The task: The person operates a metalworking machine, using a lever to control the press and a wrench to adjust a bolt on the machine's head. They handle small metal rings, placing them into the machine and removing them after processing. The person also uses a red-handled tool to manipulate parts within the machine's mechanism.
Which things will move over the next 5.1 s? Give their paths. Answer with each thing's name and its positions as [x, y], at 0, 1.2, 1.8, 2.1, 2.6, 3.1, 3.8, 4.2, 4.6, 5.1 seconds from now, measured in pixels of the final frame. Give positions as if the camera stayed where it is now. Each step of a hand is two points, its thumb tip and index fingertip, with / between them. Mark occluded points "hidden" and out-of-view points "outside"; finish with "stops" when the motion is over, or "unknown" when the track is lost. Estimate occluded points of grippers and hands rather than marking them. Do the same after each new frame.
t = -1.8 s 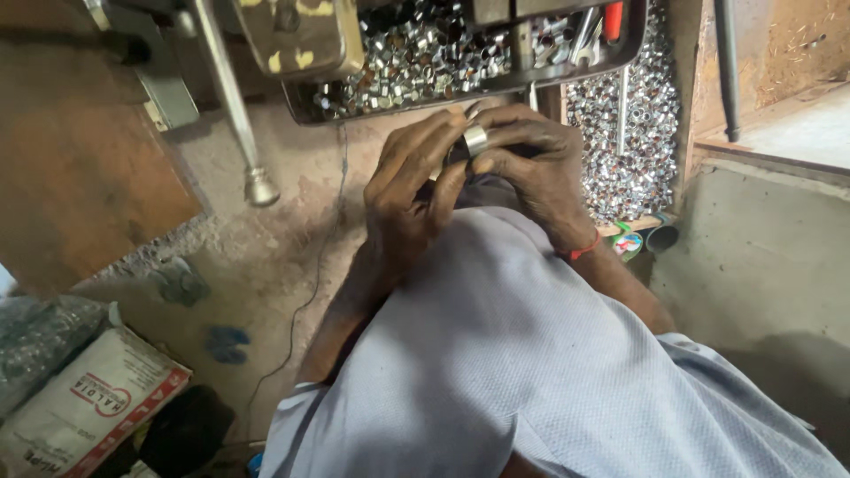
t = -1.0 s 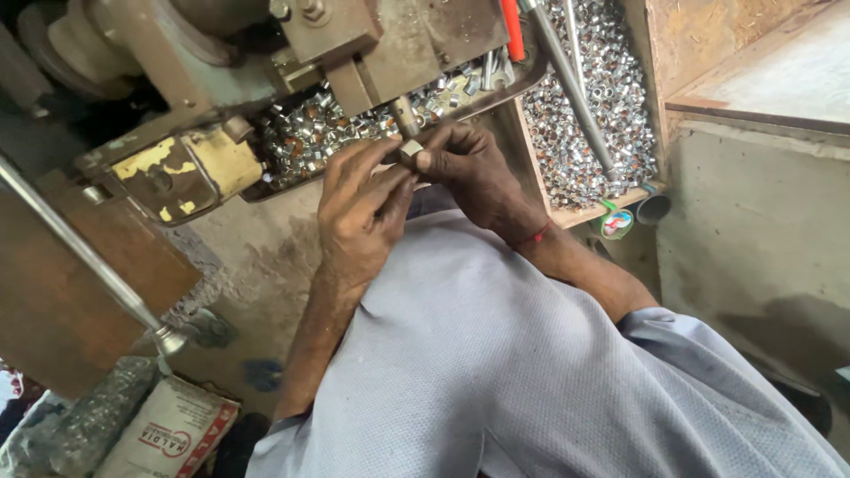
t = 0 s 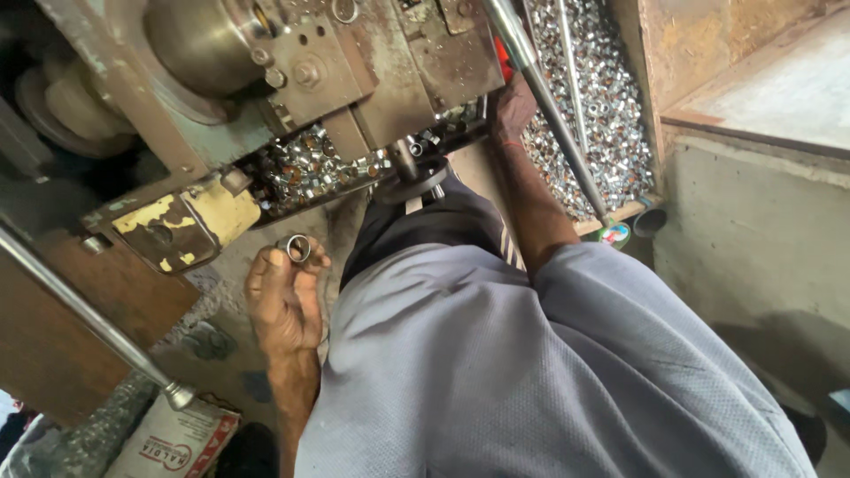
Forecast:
small shiny metal ring: [299, 248] [305, 225] [317, 269] [322, 307] [343, 291] [352, 301] [385, 294] [398, 305] [403, 301] hidden
red cylindrical tool: [502, 56] [495, 210] [411, 250] [403, 267] [412, 267] [406, 284] [421, 292] [428, 297] [436, 292] [479, 240]
left hand: [277, 256]/[290, 257] [285, 230]/[315, 237] [337, 276]/[291, 252] [348, 309]/[276, 295] [355, 310]/[332, 267] [363, 318]/[366, 304] [398, 310]/[388, 278] [409, 322]/[404, 290] [415, 318]/[408, 290] [352, 282]/[352, 266]
right hand: [511, 68]/[509, 58] [505, 206]/[531, 179] [432, 262]/[435, 225] [417, 276]/[415, 244] [415, 276]/[410, 250] [412, 293]/[405, 276] [413, 303]/[401, 276] [428, 312]/[428, 278] [433, 310]/[437, 271] [465, 256]/[473, 227]

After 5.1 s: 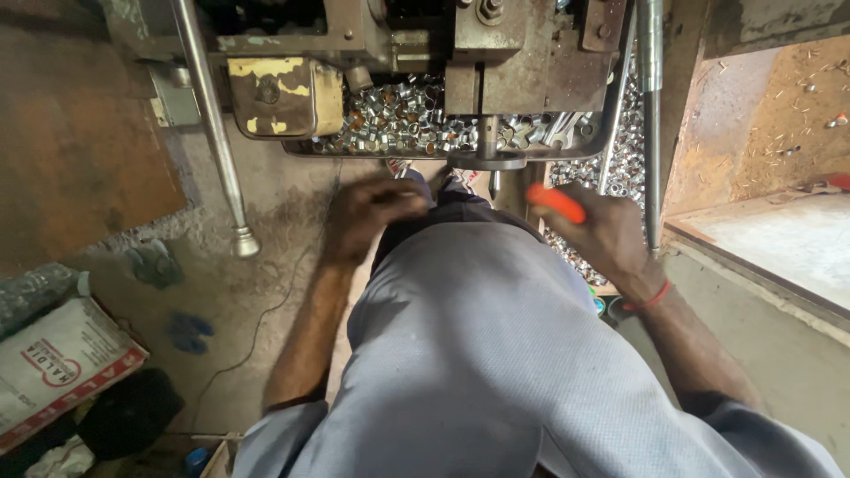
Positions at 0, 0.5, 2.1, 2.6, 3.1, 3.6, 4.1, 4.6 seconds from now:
red cylindrical tool: [556, 203] [559, 171] hidden hidden hidden [548, 114] stops
long steel lever with knob: [210, 109] [210, 109] outside outside outside outside outside outside
steel lever with thick sleeve: [651, 86] [651, 86] hidden hidden hidden outside stops
left hand: [421, 203]/[421, 191] [388, 117]/[381, 111] [224, 107]/[232, 112] [231, 89]/[234, 90] [226, 94]/[235, 105] [231, 88]/[224, 83] [237, 97]/[227, 86] [244, 97]/[228, 85]
right hand: [541, 211]/[550, 193] [553, 158]/[553, 156] unknown

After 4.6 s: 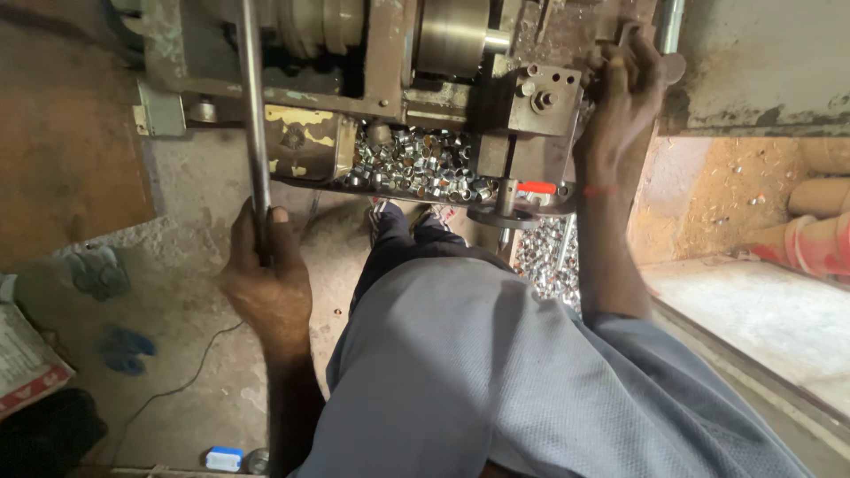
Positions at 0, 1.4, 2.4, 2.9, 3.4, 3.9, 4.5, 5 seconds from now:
long steel lever with knob: [255, 106] [268, 143] stops
open-ended steel wrench: hidden hidden [648, 220] [512, 156] [502, 141] [503, 139] [583, 145] [564, 138]
left hand: [275, 207]/[258, 192] [370, 299]/[362, 286] [444, 231]/[438, 224] [504, 124]/[511, 121] [526, 100]/[512, 101] [516, 90]/[493, 117] [511, 97]/[492, 135] [509, 110]/[503, 110]
right hand: [612, 60]/[631, 30] [569, 174]/[573, 184] [641, 234]/[615, 221] [488, 194]/[474, 196] [471, 173]/[463, 154] [494, 159]/[477, 185] [598, 169]/[572, 150] [568, 169]/[581, 156]

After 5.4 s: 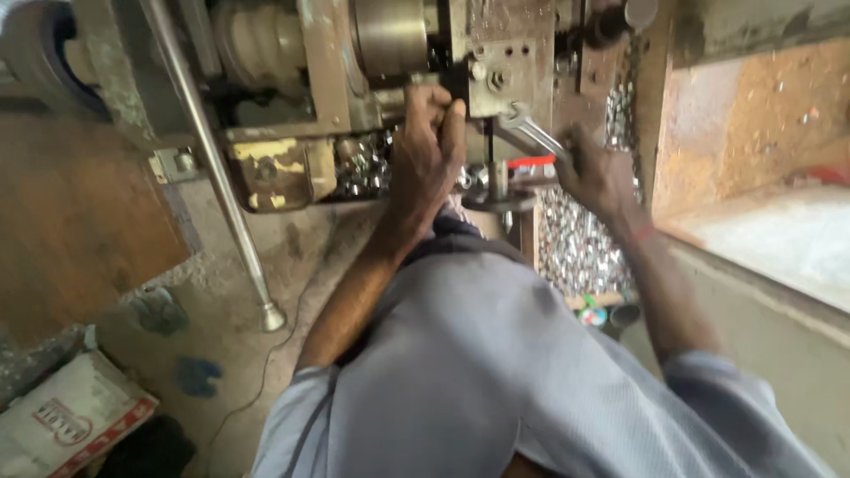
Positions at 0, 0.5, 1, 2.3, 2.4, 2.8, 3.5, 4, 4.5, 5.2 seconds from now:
open-ended steel wrench: [545, 139] [552, 118] [534, 111] stops
steel hex key: hidden hidden hidden [585, 180] [605, 196] [602, 112] [503, 50] [498, 63] [507, 65] [504, 42]
left hand: [455, 107]/[443, 100] [483, 96]/[467, 67] [469, 98]/[458, 91] [471, 109]/[456, 60] [470, 112]/[457, 61] [470, 103]/[464, 54] [468, 102]/[460, 55] [470, 102]/[465, 53] [475, 99]/[469, 53] [472, 95]/[469, 47]
right hand: [562, 143]/[564, 124] [544, 136]/[558, 117] [597, 200]/[593, 194] [598, 180]/[607, 168] [614, 195]/[628, 181] [583, 145]/[575, 123] [527, 57]/[524, 52] [515, 71]/[521, 59] [520, 69]/[525, 56] [528, 38]/[523, 24]

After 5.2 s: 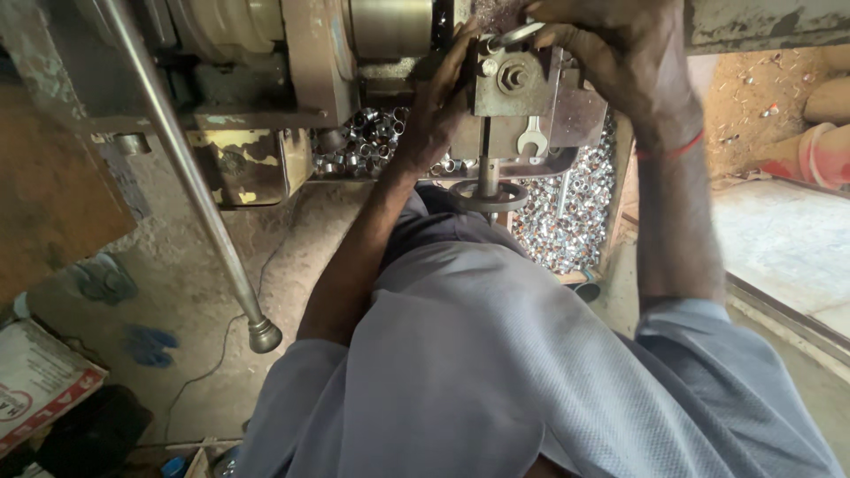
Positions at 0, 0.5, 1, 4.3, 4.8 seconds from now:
steel hex key: [523, 32] [557, 21] [553, 16] hidden hidden
right hand: [554, 32]/[546, 12] outside outside unknown

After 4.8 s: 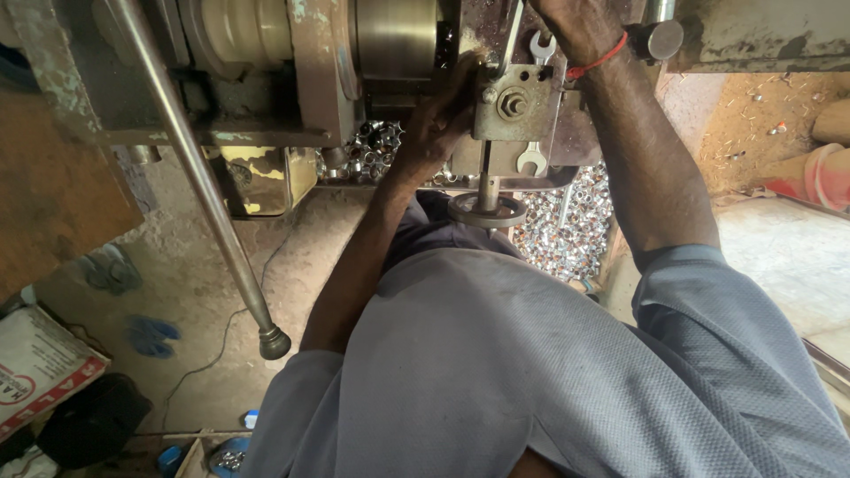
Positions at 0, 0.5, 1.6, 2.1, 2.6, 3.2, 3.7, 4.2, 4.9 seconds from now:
steel hex key: hidden [528, 60] [546, 77] [535, 92] [506, 62] [508, 41] [503, 28] [515, 34] [532, 41]
left hand: [477, 116]/[472, 60] [476, 114]/[475, 59] [484, 125]/[473, 80] [484, 136]/[493, 100] [496, 109]/[484, 62] [523, 112]/[477, 70] [523, 110]/[489, 59] [564, 80]/[526, 41] [541, 128]/[511, 74]

